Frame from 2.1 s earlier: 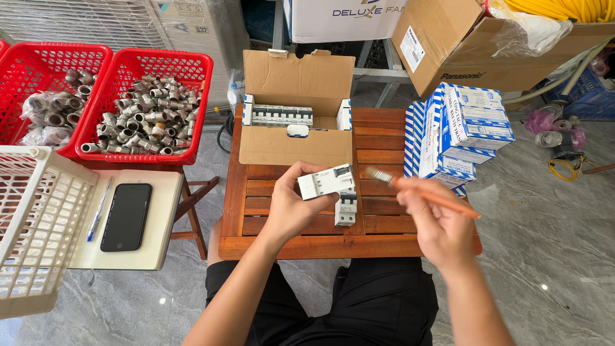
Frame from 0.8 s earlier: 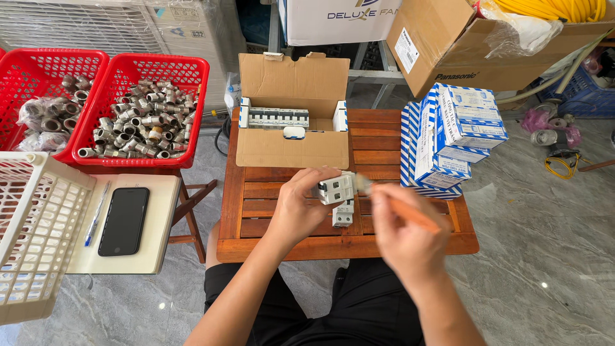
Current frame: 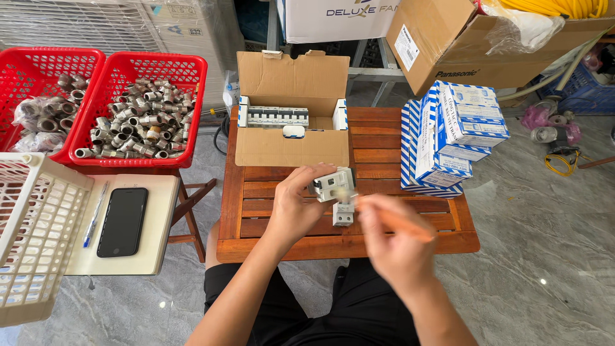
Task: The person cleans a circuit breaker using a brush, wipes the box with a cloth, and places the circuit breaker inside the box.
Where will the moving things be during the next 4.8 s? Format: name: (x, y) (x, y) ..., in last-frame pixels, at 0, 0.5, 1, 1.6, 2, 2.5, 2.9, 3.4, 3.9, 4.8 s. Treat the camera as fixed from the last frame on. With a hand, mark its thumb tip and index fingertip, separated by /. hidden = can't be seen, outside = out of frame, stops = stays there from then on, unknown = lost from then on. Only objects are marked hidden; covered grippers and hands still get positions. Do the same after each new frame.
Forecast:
orange-handled paintbrush: (384, 215) (378, 214) (381, 213) (420, 204) (367, 222) (378, 215) (383, 221) (408, 214) (381, 190) (363, 210)
white two-pole circuit breaker: (334, 185) (336, 188) (335, 189) (332, 188) (341, 194) (337, 193) (336, 192) (311, 177) (332, 192) (332, 182)
left hand: (331, 197)/(334, 172) (338, 198)/(338, 174) (336, 197)/(337, 176) (332, 198)/(334, 175) (318, 206)/(341, 180) (340, 204)/(340, 179) (337, 204)/(339, 179) (325, 183)/(309, 173) (313, 182)/(320, 180) (304, 172)/(324, 171)
right hand: (366, 208)/(362, 200) (362, 203)/(353, 199) (364, 204)/(359, 197) (405, 199)/(398, 191) (349, 226)/(342, 212) (359, 212)/(349, 209) (363, 220)/(353, 218) (385, 209)/(378, 201) (381, 193)/(374, 177) (339, 198)/(335, 190)

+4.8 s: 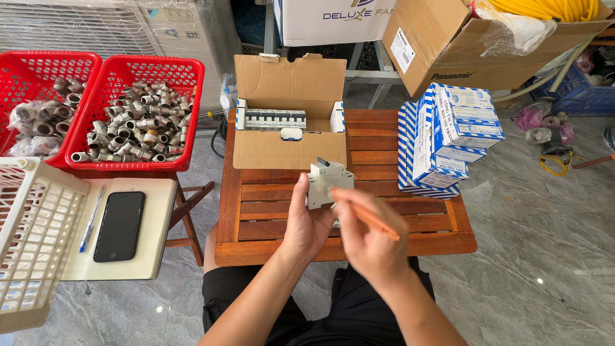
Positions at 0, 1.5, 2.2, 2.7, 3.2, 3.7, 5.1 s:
orange-handled paintbrush: (361, 212) (377, 216) (343, 228) (341, 226) (358, 207) (370, 189) (386, 186)
left hand: (303, 174)/(321, 173) (287, 168)/(313, 168) (297, 172)/(324, 169) (295, 171)/(324, 168) (294, 170)/(323, 171) (291, 170)/(320, 171) (322, 182)/(330, 177)
right hand: (337, 200)/(333, 192) (359, 203)/(352, 200) (325, 222)/(318, 219) (321, 229)/(314, 223) (340, 208)/(332, 203) (349, 188)/(340, 184) (386, 189)/(375, 172)

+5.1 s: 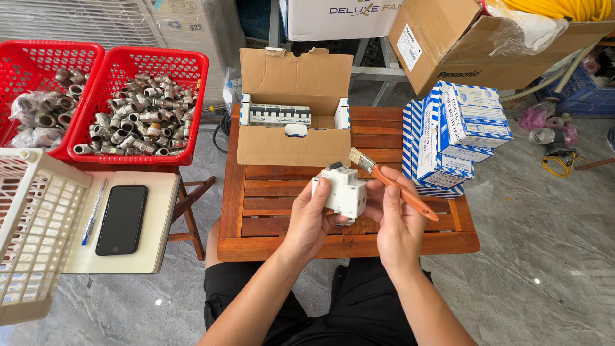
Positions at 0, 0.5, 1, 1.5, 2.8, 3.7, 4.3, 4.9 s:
orange-handled paintbrush: (392, 185) (376, 206) (345, 223) (343, 224) (406, 212) (357, 231) (372, 218) (389, 195)
white two-pole circuit breaker: (340, 191) (325, 194) (331, 192) (334, 185) (325, 181) (334, 190) stops
left hand: (326, 179)/(334, 175) (301, 175)/(332, 174) (301, 178)/(340, 175) (303, 172)/(340, 163) (293, 169)/(333, 160) (302, 172)/(344, 181) (301, 172)/(338, 172) (304, 171)/(348, 176)
right hand: (392, 188)/(381, 170) (364, 202)/(359, 188) (332, 212)/(324, 208) (328, 215)/(323, 210) (393, 203)/(388, 196) (343, 235)/(334, 229) (356, 220)/(345, 212) (375, 192)/(368, 183)

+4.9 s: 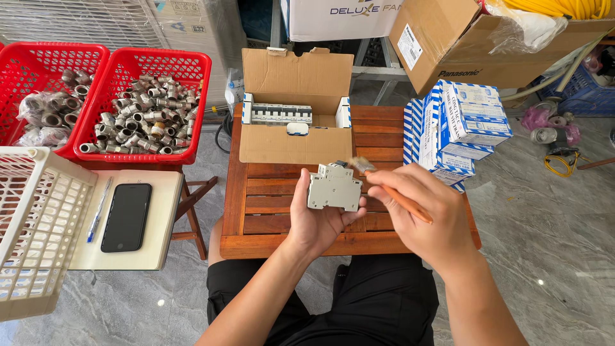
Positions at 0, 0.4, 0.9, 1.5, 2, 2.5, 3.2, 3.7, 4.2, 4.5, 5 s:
orange-handled paintbrush: (389, 189) (384, 207) (388, 212) (434, 180) (404, 195) (372, 154) (330, 96) (322, 107) (344, 109) (398, 177) (412, 219)
white two-pole circuit breaker: (334, 187) (330, 184) (331, 185) (352, 208) (358, 209) (341, 165) (323, 109) (321, 120) stops
left hand: (305, 168)/(349, 172) (299, 168)/(340, 163) (300, 168)/(344, 168) (339, 208)/(368, 180) (382, 247)/(342, 162) (351, 201)/(309, 146) (331, 219)/(326, 195) (330, 224)/(325, 201) (350, 233)/(337, 201) (371, 227)/(336, 182) (350, 212)/(344, 192)
right hand: (375, 187)/(368, 178) (365, 215)/(358, 205) (371, 220)/(363, 213) (405, 185)/(420, 208) (365, 226)/(412, 219) (340, 177)/(349, 155) (322, 119)/(340, 109) (319, 130)/(332, 118) (331, 118)/(352, 126) (375, 186)/(396, 197) (389, 221)/(407, 232)

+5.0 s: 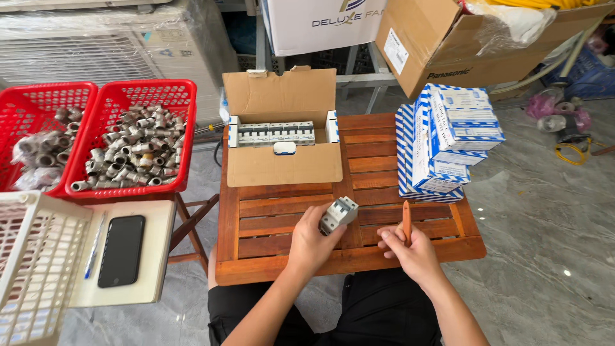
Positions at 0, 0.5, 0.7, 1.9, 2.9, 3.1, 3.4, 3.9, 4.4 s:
orange-handled paintbrush: (406, 229) (400, 227) (407, 229) (399, 228) (392, 216) (384, 224) (369, 224) (365, 228) (373, 225)
white two-pole circuit breaker: (338, 215) (357, 220) (361, 217) (356, 225) (319, 187) (320, 185) (320, 185) (319, 190) (316, 190)
left hand: (341, 226)/(334, 206) (347, 210)/(345, 199) (345, 223)/(344, 197) (365, 243)/(347, 204) (296, 167)/(326, 178) (294, 167)/(324, 170) (292, 169)/(318, 165) (289, 172)/(313, 162) (285, 173)/(312, 163)
right hand: (383, 232)/(402, 243) (370, 228)/(396, 233) (377, 224)/(404, 233) (345, 252)/(387, 238) (378, 205)/(367, 224) (366, 217)/(362, 213) (347, 218)/(346, 212) (343, 222)/(342, 214) (352, 218)/(351, 209)

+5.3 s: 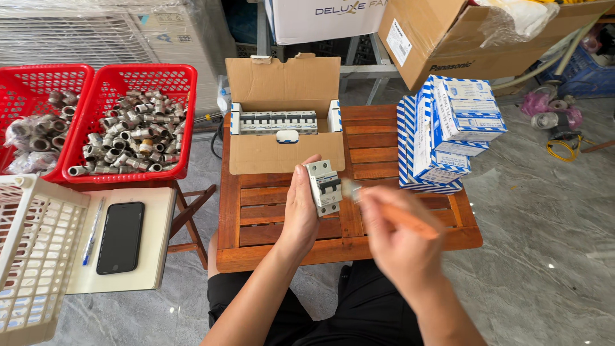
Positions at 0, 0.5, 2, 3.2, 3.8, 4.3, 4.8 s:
orange-handled paintbrush: (389, 210) (382, 210) (408, 198) (394, 232) (357, 250) (361, 245) (376, 218)
white two-pole circuit breaker: (324, 187) (329, 193) (327, 200) (326, 202) (325, 203) (325, 200) (329, 207)
left hand: (298, 168)/(321, 158) (305, 172)/(324, 161) (309, 175)/(334, 173) (316, 180)/(333, 188) (315, 182)/(325, 177) (317, 184)/(325, 175) (304, 185)/(331, 178)
right hand: (367, 199)/(365, 193) (356, 196)/(354, 201) (387, 189)/(381, 187) (375, 229)/(367, 211) (335, 240)/(332, 233) (338, 234)/(333, 223) (356, 213)/(347, 206)

